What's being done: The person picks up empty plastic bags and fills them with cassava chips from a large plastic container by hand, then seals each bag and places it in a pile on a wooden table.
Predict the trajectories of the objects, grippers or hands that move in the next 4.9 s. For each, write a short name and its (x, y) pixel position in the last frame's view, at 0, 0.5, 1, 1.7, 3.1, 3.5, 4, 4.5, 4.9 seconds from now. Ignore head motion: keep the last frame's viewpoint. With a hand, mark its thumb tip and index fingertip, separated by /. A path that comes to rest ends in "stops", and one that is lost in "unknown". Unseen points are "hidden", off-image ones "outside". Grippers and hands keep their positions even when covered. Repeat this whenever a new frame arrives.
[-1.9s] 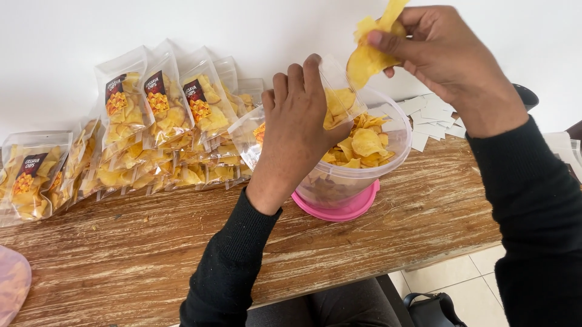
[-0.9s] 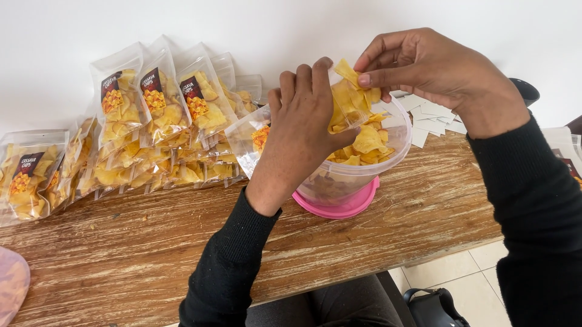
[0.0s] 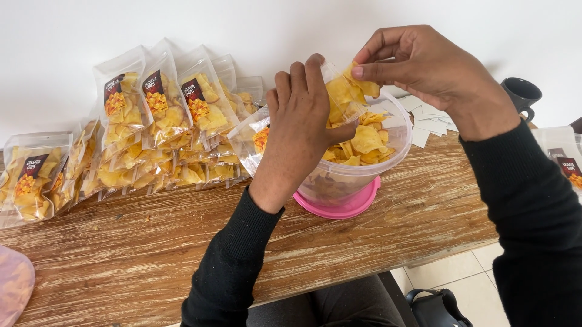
clear cassava chips pouch: (288, 123) (289, 119) (296, 109) (316, 96) (490, 188) (473, 190) (471, 189) (471, 190) (475, 193)
handful of yellow chips: (350, 87) (341, 71) (323, 77) (325, 75) hidden hidden hidden hidden hidden
left hand: (356, 127)/(323, 65) (358, 118)/(317, 60) (352, 107)/(310, 55) (367, 115)/(314, 49) (505, 185)/(516, 153) (482, 188)/(490, 168) (470, 178)/(472, 173) (465, 179)/(475, 171) (471, 181)/(473, 177)
right hand: (355, 77)/(356, 68) (348, 58)/(336, 48) (340, 71)/(317, 57) (346, 87)/(351, 86) (523, 183)/(508, 175) (506, 197)/(490, 184) (491, 195)/(480, 174) (496, 195)/(473, 178) (482, 203)/(460, 182)

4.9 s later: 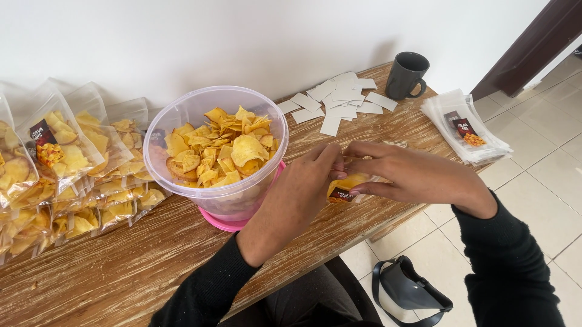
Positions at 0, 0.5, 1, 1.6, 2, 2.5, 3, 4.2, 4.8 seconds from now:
clear cassava chips pouch: (345, 185) (348, 195) (347, 250) outside outside outside outside hidden hidden
left hand: (338, 174)/(338, 171) (346, 191)/(344, 178) (337, 216)/(338, 187) (202, 320)/(207, 311) outside outside outside (255, 255)/(242, 215) (320, 191)/(323, 175)
right hand: (351, 194)/(336, 174) (363, 187)/(350, 178) (361, 215)/(353, 206) (259, 294)/(254, 288) outside/(135, 296) outside outside (249, 250)/(247, 241) (400, 121)/(401, 120)

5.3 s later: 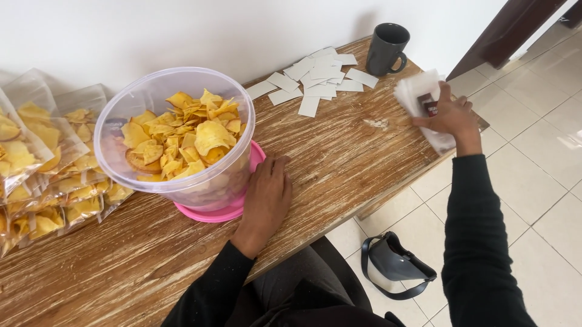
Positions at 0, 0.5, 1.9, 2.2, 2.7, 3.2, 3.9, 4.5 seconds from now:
clear cassava chips pouch: (432, 109) (304, 166) (293, 158) (294, 156) (283, 145) (274, 155) (262, 179) (240, 184)
stack of empty plastic pouches: (432, 111) (306, 169) (296, 157) (297, 155) (283, 145) stops
left hand: (286, 176)/(287, 160) (269, 207)/(280, 195) (221, 195)/(187, 168) (265, 195)/(249, 171) (288, 171)/(281, 140) (325, 178)/(277, 108) (311, 226)/(288, 132) (273, 192)/(302, 147)
right hand: (410, 123)/(441, 84) (278, 191)/(305, 132) (290, 141)/(292, 105) (298, 137)/(296, 108) (305, 108)/(307, 105) (320, 150)/(304, 152) (309, 177)/(290, 179) (295, 171)/(287, 149)

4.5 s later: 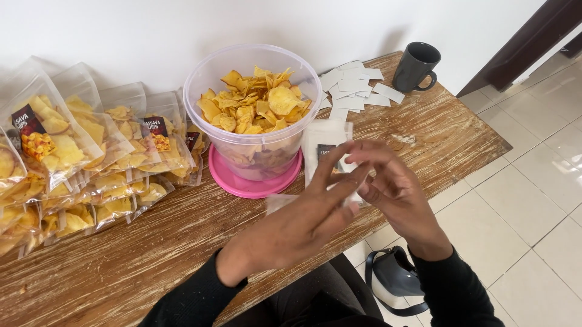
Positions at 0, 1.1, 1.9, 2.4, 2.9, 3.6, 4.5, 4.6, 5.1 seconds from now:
clear cassava chips pouch: (323, 195) (328, 221) (347, 194) (401, 208) (353, 183) (347, 203) (127, 93) (130, 86) (163, 71)
handful of yellow chips: hidden hidden hidden hidden hidden hidden (277, 98) (277, 98) (269, 82)
left hand: (358, 206)/(376, 161) (330, 191)/(359, 178) (394, 247)/(390, 192) (396, 235)/(385, 230) (350, 231)/(355, 223) (343, 233)/(345, 230) (204, 102)/(100, 23) (202, 89)/(100, 17) (222, 74)/(153, 16)
right hand: (357, 184)/(352, 161) (374, 211)/(365, 208) (381, 226)/(374, 217) (394, 226)/(386, 230) (373, 218)/(377, 222) (361, 244)/(350, 235) (286, 120)/(248, 69) (289, 123)/(249, 77) (281, 106)/(249, 68)

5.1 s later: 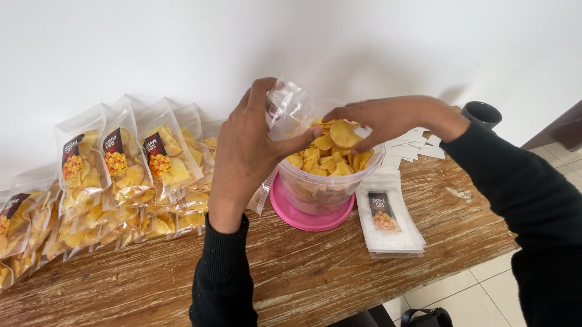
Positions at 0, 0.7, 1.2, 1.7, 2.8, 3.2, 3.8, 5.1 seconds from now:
clear cassava chips pouch: (279, 127) (280, 129) (291, 243) (294, 280) (294, 176) (265, 179) (275, 182) (271, 177)
open clear tub of chips: (326, 156) (326, 156) (326, 156) (321, 178) (328, 210) stops
loose pink lid: (312, 202) (312, 202) (312, 202) (308, 226) (305, 261) stops
handful of yellow chips: (344, 134) (347, 138) (348, 140) (345, 167) (355, 171) (375, 104) (346, 134) (325, 136)
left hand: (321, 133)/(278, 89) (318, 133)/(279, 91) (305, 272)/(333, 209) (322, 295)/(325, 239) (329, 204)/(308, 127) (322, 188)/(294, 122) (338, 200)/(314, 128) (336, 191)/(303, 117)
right hand: (352, 155)/(325, 119) (347, 154)/(336, 137) (347, 152)/(335, 137) (343, 177)/(327, 164) (358, 177)/(351, 165) (377, 101)/(371, 95) (347, 133)/(362, 98) (344, 133)/(336, 122)

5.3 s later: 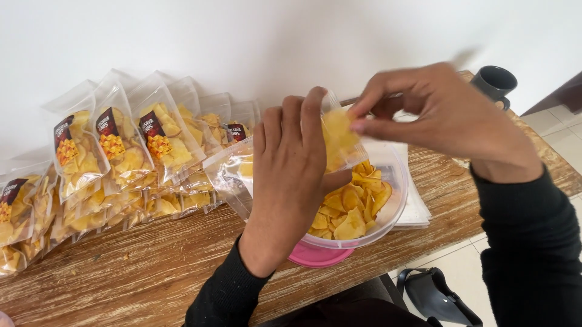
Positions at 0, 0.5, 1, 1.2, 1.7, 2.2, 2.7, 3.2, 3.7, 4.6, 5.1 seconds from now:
clear cassava chips pouch: (277, 162) (266, 161) (269, 170) (273, 170) (278, 168) (277, 171) (286, 155) (291, 160) (277, 177) outside outside
handful of yellow chips: hidden hidden (374, 141) (371, 133) (360, 132) (351, 133) (388, 122) (302, 160) hidden hidden hidden
left hand: (348, 176)/(322, 97) (328, 171)/(284, 104) (333, 189)/(299, 113) (336, 186)/(309, 113) (340, 188)/(323, 114) (340, 180)/(327, 113) (333, 170)/(300, 103) (336, 175)/(310, 110) (320, 191)/(305, 118) (200, 315)/(191, 289) outside
right hand: (356, 133)/(351, 125) (357, 206)/(334, 160) (385, 151)/(370, 140) (383, 139)/(365, 132) (360, 120)/(334, 119) (337, 142)/(337, 122) (369, 122)/(357, 121) (353, 171)/(304, 159) (339, 188)/(296, 183) (230, 303)/(223, 295) outside

